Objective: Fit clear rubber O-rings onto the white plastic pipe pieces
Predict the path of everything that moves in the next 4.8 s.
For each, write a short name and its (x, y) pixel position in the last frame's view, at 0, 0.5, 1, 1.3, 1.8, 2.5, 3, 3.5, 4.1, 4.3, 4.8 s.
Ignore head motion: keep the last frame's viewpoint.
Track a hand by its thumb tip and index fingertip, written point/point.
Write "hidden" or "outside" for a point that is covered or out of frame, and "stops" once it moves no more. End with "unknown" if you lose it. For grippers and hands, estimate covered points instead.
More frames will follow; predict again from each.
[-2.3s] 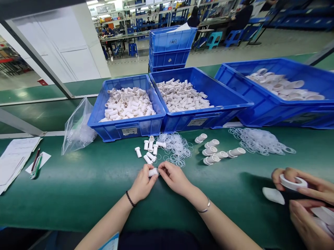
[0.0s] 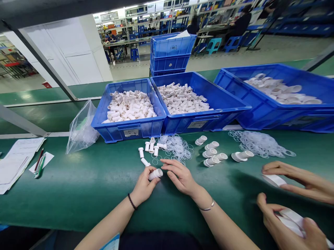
white plastic pipe sleeve: (153, 175) (151, 171) (151, 172) (151, 174) (155, 178) (154, 173) (153, 179) (149, 175) (171, 161) (219, 143) (231, 154)
white flanged pipe insert: (159, 173) (153, 167) (155, 168) (155, 171) (159, 177) (155, 170) (154, 170) (147, 167) (163, 158) (212, 141) (218, 149)
clear rubber O-ring: hidden hidden (161, 169) (157, 171) (160, 176) (155, 170) (154, 172) hidden hidden hidden hidden
left hand: (158, 177)/(156, 171) (154, 171)/(153, 163) (155, 171)/(154, 168) (158, 176)/(156, 170) (159, 179)/(160, 177) (153, 171)/(154, 171) (151, 168)/(154, 171) (145, 165)/(146, 165) (151, 172)/(150, 165) (148, 171)/(144, 161) (147, 168)/(143, 152)
right hand: (169, 170)/(161, 167) (160, 165)/(159, 168) (164, 168)/(163, 171) (160, 172)/(158, 173) (159, 170)/(160, 168) (157, 169)/(156, 170) (157, 169)/(155, 169) (158, 180)/(160, 180) (174, 165)/(172, 162) (218, 146)/(220, 145) (200, 151)/(199, 146)

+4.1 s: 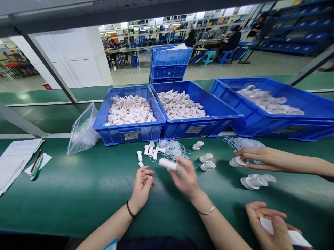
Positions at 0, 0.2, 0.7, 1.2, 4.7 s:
white plastic pipe sleeve: (170, 165) (214, 148) (225, 159) (225, 159) hidden
white flanged pipe insert: (162, 162) (207, 146) (213, 154) (220, 161) hidden
left hand: (150, 176)/(149, 168) (147, 175)/(143, 164) (145, 172)/(142, 156) (123, 143)/(125, 136) (140, 106)/(143, 101)
right hand: (172, 168)/(170, 165) (213, 151)/(215, 150) (196, 155)/(196, 151) (149, 174)/(141, 167) unknown

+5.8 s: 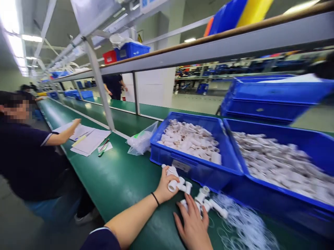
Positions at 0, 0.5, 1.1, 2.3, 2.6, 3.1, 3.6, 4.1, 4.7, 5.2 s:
handful of white pipe pieces: (174, 179) (175, 183) (177, 188) stops
white plastic pipe sleeve: hidden hidden hidden (161, 177) (160, 177) (163, 183) (166, 186) (165, 189) (182, 217) (183, 225)
clear rubber O-ring: hidden hidden hidden hidden hidden hidden hidden hidden (194, 224) (190, 230)
left hand: (179, 190)/(181, 183) (178, 192)/(176, 171) (163, 170)/(161, 165) (156, 172)/(159, 172) (155, 173)/(159, 173) (158, 178)/(163, 177) (160, 179)/(164, 179) (166, 184)/(166, 181) (190, 233)/(187, 218) (188, 236)/(188, 228)
right hand: (178, 213)/(178, 204) (179, 212)/(179, 203) (179, 212)/(178, 204) (182, 217)/(177, 208) (185, 221)/(180, 213) (209, 221)/(208, 222) (170, 236)/(168, 241) (175, 229)/(173, 230) (200, 225)/(197, 227) (195, 224)/(191, 225)

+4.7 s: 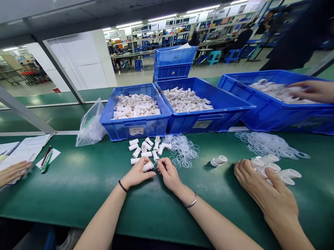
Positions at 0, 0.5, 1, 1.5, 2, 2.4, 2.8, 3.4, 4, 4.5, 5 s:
white plastic pipe sleeve: (148, 167) (150, 171) (151, 163) (150, 164) (150, 164) (153, 168) (153, 165) (152, 168) (154, 171) (154, 166) (151, 171)
white flanged pipe insert: (155, 156) (155, 156) (155, 156) (155, 156) (157, 158) (161, 165) (156, 163) (157, 167) (159, 170) (157, 165) (153, 165)
clear rubber O-ring: hidden hidden hidden hidden hidden hidden (173, 159) (158, 166) (159, 170) (157, 165) (153, 166)
left hand: (155, 172)/(151, 164) (155, 175)/(153, 170) (152, 163)/(154, 164) (152, 162)/(151, 165) (152, 162)/(152, 166) (157, 171)/(156, 164) (157, 167)/(156, 159) (160, 174)/(156, 166) (159, 172)/(159, 170) (156, 166)/(156, 164) (153, 162)/(154, 166)
right hand: (159, 162)/(158, 165) (156, 165)/(155, 167) (157, 162)/(155, 163) (159, 161)/(159, 160) (162, 159)/(159, 159) (165, 161)/(162, 160) (175, 156)/(173, 156) (163, 168)/(160, 164) (160, 167)/(158, 166) (160, 163)/(157, 164) (157, 165)/(156, 164)

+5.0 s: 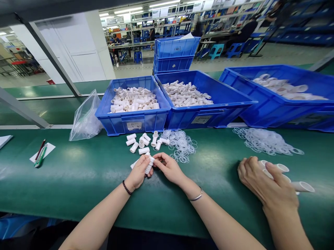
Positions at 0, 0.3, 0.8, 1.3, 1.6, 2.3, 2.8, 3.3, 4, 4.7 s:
white plastic pipe sleeve: (149, 166) (149, 169) (150, 160) (204, 135) (231, 146) stops
white flanged pipe insert: (151, 160) (151, 161) (148, 155) (197, 134) (206, 139) (225, 149) stops
white plastic pipe sleeve: (134, 165) (134, 165) (136, 163) (138, 161) (139, 160) (153, 166) (156, 167) (154, 166) (154, 166) (149, 166)
clear rubber O-ring: hidden hidden hidden hidden hidden (174, 156) (173, 151) (162, 157) (158, 163) hidden
left hand: (152, 157)/(152, 161) (153, 158)/(153, 157) (148, 157)/(154, 156) (145, 156)/(147, 154) (141, 159)/(140, 155) (151, 168)/(150, 161) (157, 164)/(156, 156) (156, 167)/(156, 157) (157, 166)/(156, 162) (151, 156)/(153, 162)
right hand: (155, 160)/(154, 159) (163, 161)/(161, 156) (188, 171)/(182, 166) (203, 140)/(201, 137) (229, 142)/(233, 142) (176, 153)/(175, 155) (176, 149)/(175, 151) (165, 154)/(164, 156) (159, 159)/(157, 161) (160, 151)/(157, 144)

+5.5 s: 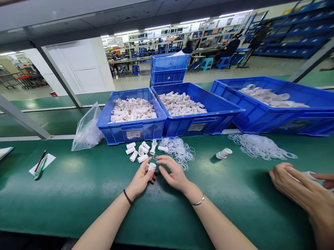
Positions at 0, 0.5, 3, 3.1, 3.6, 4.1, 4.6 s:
white plastic pipe sleeve: (151, 169) (152, 170) (149, 181) (151, 177) (151, 175) (148, 170) (193, 144)
white flanged pipe insert: (152, 166) (154, 168) (152, 172) (153, 169) (153, 168) (147, 164) (188, 143)
clear rubber O-ring: hidden (173, 166) hidden hidden (153, 169) hidden hidden
right hand: (163, 165)/(159, 161) (173, 162)/(172, 164) (152, 173)/(152, 171) (154, 171)/(152, 171) (156, 166)/(154, 168) (154, 179)/(154, 178) (193, 148)/(194, 147)

